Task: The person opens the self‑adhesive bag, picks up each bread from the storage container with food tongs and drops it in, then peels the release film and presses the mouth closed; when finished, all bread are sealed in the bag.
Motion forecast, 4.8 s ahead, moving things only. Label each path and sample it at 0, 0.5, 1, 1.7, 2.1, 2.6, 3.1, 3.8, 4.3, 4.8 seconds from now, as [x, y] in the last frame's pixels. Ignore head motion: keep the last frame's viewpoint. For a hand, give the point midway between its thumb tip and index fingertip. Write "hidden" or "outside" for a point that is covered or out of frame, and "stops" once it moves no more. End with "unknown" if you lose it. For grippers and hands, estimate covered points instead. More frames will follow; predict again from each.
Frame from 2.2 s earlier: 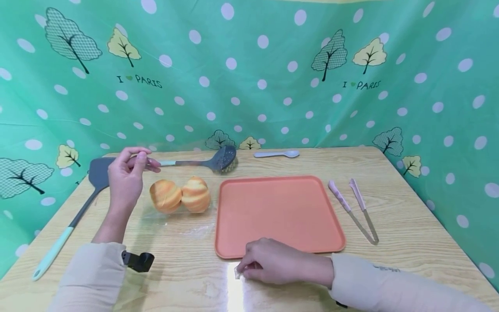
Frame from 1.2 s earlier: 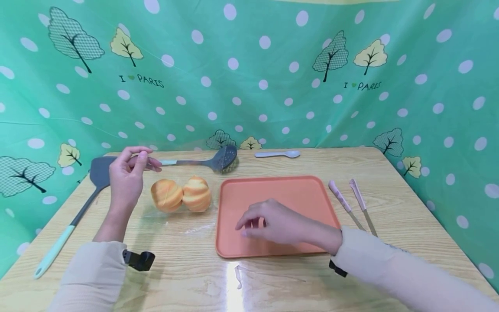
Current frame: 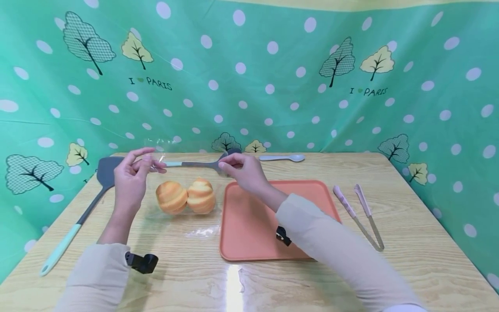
left hand: [149, 153] [141, 159] [140, 159] [133, 166] [137, 165] [140, 163] [139, 166] [142, 164] stops
right hand: [215, 164] [218, 164] [219, 166] [214, 171] [216, 169] [219, 168] [222, 169] stops

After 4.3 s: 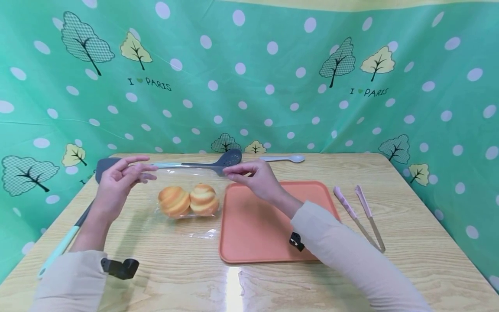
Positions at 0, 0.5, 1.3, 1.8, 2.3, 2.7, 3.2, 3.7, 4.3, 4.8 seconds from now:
clear plastic bag with two bread rolls: [187, 194] [188, 194] [187, 195] [191, 193] [195, 193] [196, 193] [198, 194] [197, 196] [196, 195] [190, 195]
left hand: [140, 163] [143, 165] [144, 163] [158, 158] [174, 156] [182, 156] [184, 155] [182, 155] [180, 152] [166, 149]
right hand: [223, 174] [222, 173] [220, 177] [197, 169] [178, 165] [189, 172] [196, 177] [201, 180] [207, 183] [223, 190]

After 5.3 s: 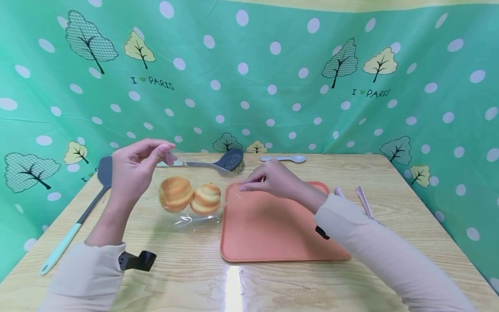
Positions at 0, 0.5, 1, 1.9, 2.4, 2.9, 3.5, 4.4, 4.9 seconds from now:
clear plastic bag with two bread rolls: [192, 192] [193, 192] [187, 192] [175, 214] [180, 215] [179, 215] [178, 217] stops
left hand: [166, 147] [160, 147] [146, 150] [129, 173] [140, 169] [143, 169] [145, 176] [151, 202] [152, 218]
right hand: [239, 192] [240, 185] [231, 184] [214, 202] [215, 187] [214, 182] [199, 215] [202, 216] [199, 219]

